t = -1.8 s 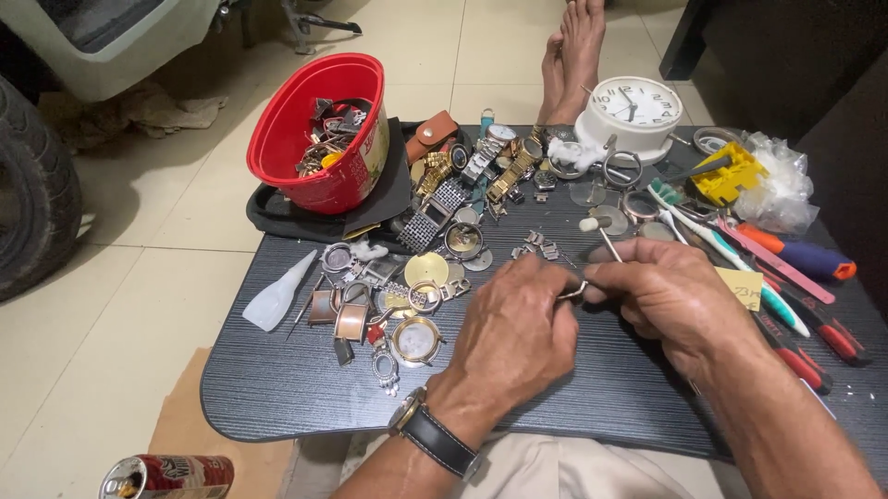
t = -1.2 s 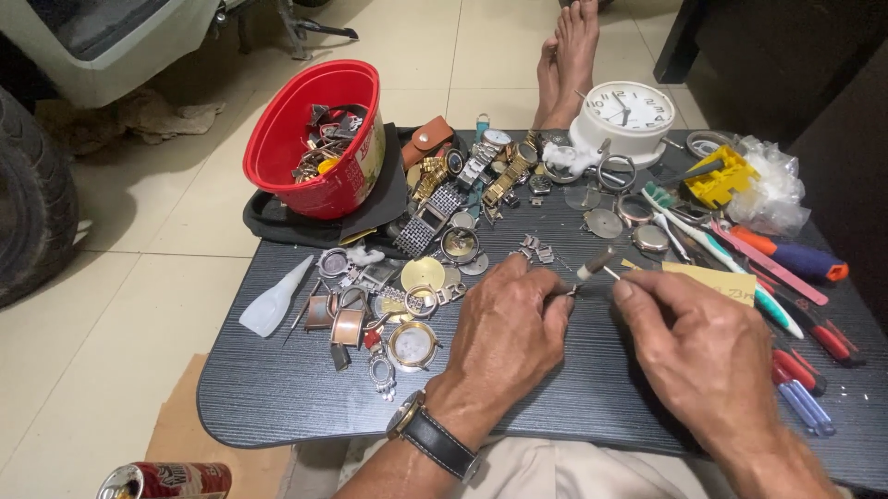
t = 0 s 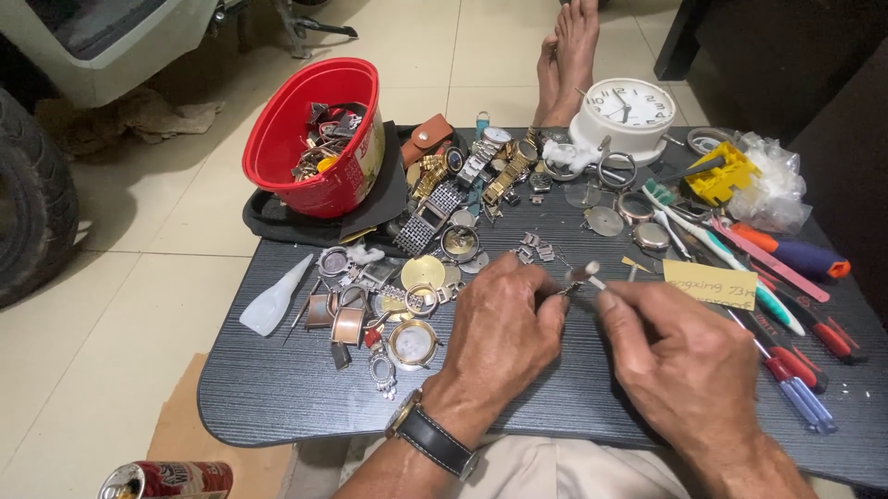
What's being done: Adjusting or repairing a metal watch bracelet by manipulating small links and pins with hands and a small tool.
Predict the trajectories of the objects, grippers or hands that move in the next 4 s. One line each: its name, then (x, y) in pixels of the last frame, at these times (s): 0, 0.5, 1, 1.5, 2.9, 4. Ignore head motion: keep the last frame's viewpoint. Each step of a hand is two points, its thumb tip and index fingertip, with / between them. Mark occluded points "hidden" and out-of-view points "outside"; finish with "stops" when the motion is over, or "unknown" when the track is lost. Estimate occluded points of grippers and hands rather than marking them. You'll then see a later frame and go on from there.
small watchmaker's hammer: (598, 283) (626, 270) (625, 259) (710, 316) stops
metal watch bracelet section: (570, 288) (565, 275) (563, 275) (569, 279) (527, 275) (532, 294)
left hand: (552, 300)/(550, 304) (552, 289)/(547, 296) (558, 294)/(557, 289) (555, 296)/(563, 276) (503, 253)/(518, 261) (501, 262)/(513, 261)
right hand: (613, 303)/(607, 300) (638, 283)/(642, 278) (610, 279)/(606, 274) (586, 283)/(582, 271) (555, 270)/(559, 259) (546, 266)/(549, 255)

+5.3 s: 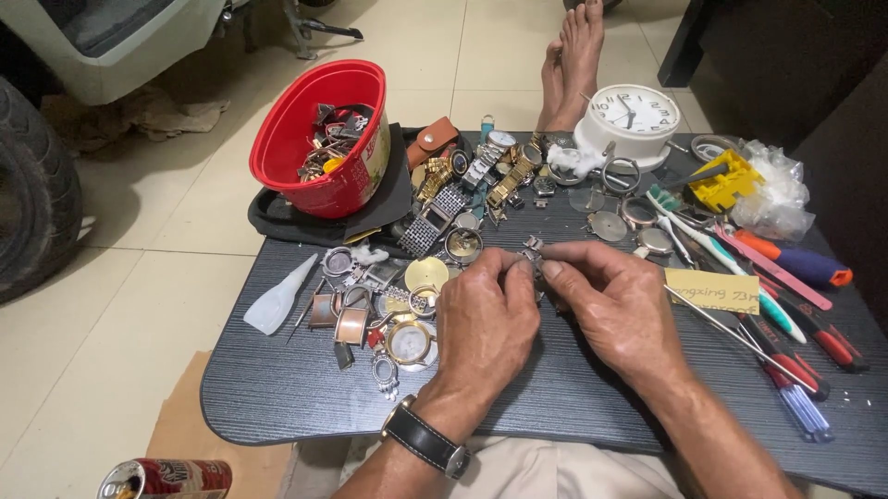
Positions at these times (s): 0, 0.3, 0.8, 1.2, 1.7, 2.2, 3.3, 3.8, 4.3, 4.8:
metal watch bracelet section: (536, 269) (535, 268) (537, 276) (533, 300) (533, 300) (544, 293) (542, 285) stops
left hand: (513, 272)/(528, 274) (515, 272)/(532, 272) (519, 274)/(535, 274) (501, 266)/(513, 270) (498, 268)/(511, 271) (512, 263)/(526, 268) (529, 270)/(539, 273) (513, 254)/(527, 266) stops
right hand: (547, 268)/(542, 252) (544, 272)/(544, 253) (544, 279)/(542, 256) (579, 264)/(571, 246) (562, 287)/(560, 289) (563, 269)/(556, 254) (552, 276)/(546, 285) (549, 283)/(546, 259) (550, 281)/(562, 249) (550, 282)/(568, 251)

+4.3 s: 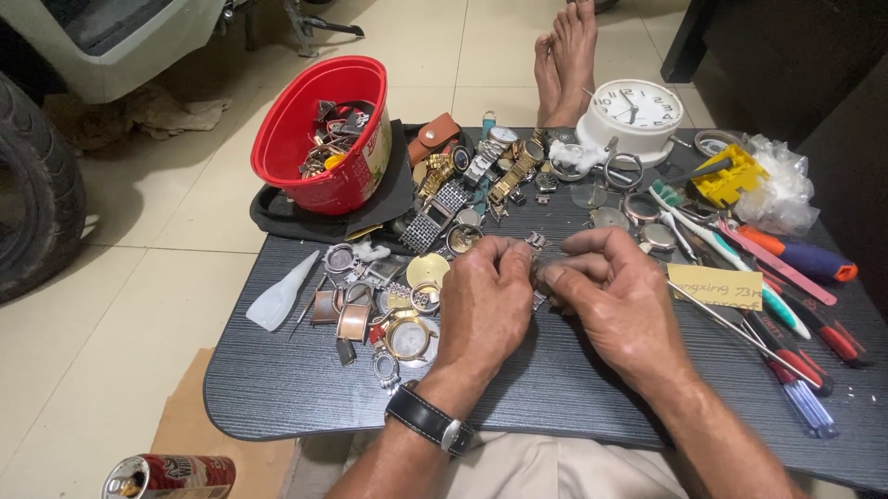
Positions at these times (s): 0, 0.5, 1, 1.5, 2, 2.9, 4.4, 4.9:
left hand: (515, 252)/(530, 263) (515, 252)/(528, 264) (523, 258)/(533, 273) (516, 250)/(530, 264) (519, 250)/(531, 265) (520, 252)/(527, 266) (522, 259)/(530, 279) (524, 263)/(537, 285)
right hand: (551, 277)/(563, 245) (551, 279)/(569, 248) (547, 283)/(558, 249) (555, 264)/(563, 253) (539, 269)/(547, 263) (541, 277)/(544, 268) (547, 279)/(547, 274) (544, 274)/(541, 253)

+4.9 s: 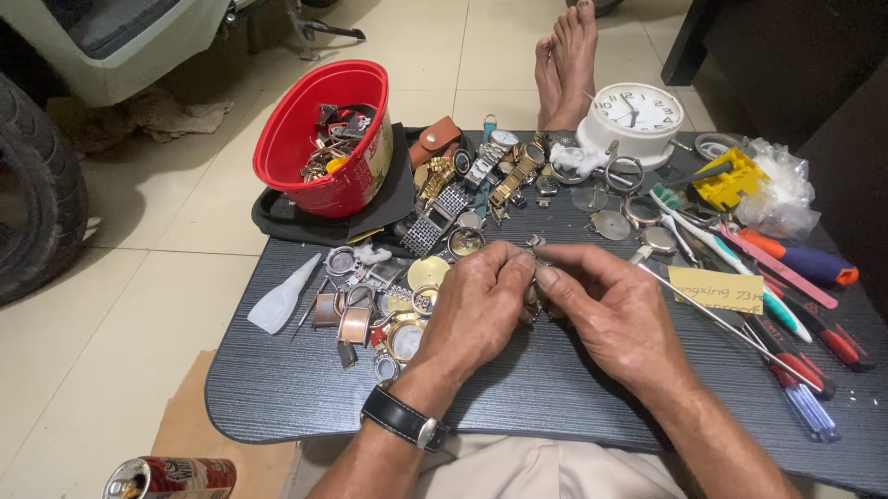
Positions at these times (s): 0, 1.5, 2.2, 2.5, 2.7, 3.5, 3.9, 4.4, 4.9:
small watchmaker's hammer: (708, 312) (662, 285) (600, 270) (583, 277) (584, 276) (610, 271) (610, 273) (705, 320) (705, 320)
metal watch bracelet section: (533, 295) (557, 284) (561, 284) (561, 287) (562, 286) hidden hidden (527, 257) (521, 255)
left hand: (524, 265)/(537, 287) (550, 291)/(549, 289) (550, 291)/(550, 290) (547, 292)/(549, 290) (547, 292)/(547, 294) (541, 276)/(548, 255) (541, 274)/(543, 259) (517, 267)/(523, 249) (515, 260)/(513, 241)
right hand: (544, 276)/(541, 255) (646, 284)/(663, 284) (612, 279)/(622, 285) (605, 281)/(609, 287) (600, 284)/(610, 292) (623, 276)/(630, 284) (620, 283)/(632, 284) (579, 238)/(584, 235) (560, 246)/(553, 236)

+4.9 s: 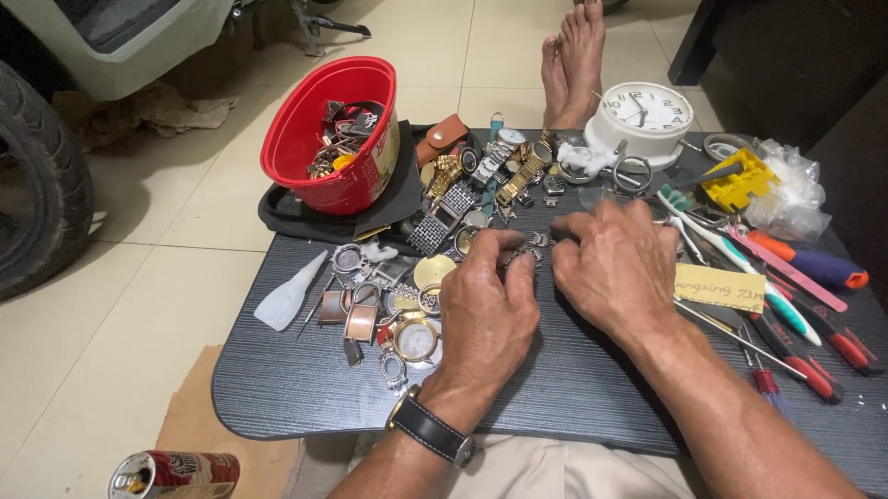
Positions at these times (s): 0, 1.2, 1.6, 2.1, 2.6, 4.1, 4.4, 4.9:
metal watch bracelet section: (529, 254) (551, 265) stops
small silver bracelet link: (542, 240) (566, 245) (559, 250) (556, 257) (558, 258) (565, 263) hidden hidden
left hand: (523, 259)/(521, 240) (534, 259)/(543, 246) (537, 263)/(541, 243) (536, 259)/(544, 247) (535, 263)/(542, 260) (540, 270)/(550, 272) (534, 275)/(547, 277) (532, 272)/(545, 272)
right hand: (567, 245)/(560, 235) (564, 257)/(580, 221) (566, 260)/(576, 243) (555, 263)/(570, 248) (560, 267)/(578, 251) (563, 280)/(584, 252) (566, 276)/(562, 261) (577, 261)/(565, 244)

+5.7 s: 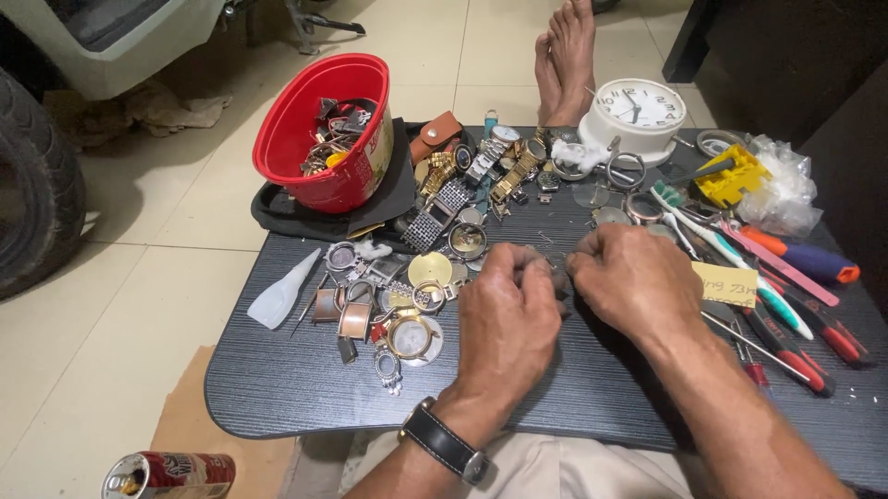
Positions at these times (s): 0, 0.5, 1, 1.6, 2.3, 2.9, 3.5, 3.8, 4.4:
metal watch bracelet section: (540, 259) (536, 254) (537, 251) (545, 267) (551, 269) (555, 276) (555, 275) stops
right hand: (580, 265)/(582, 270) (591, 254)/(583, 254) (571, 265)/(561, 248) (554, 263)/(577, 239) (564, 258)/(550, 245) (565, 265)/(557, 263) (569, 264)/(559, 257) (568, 271)/(563, 249) (563, 280)/(570, 251)

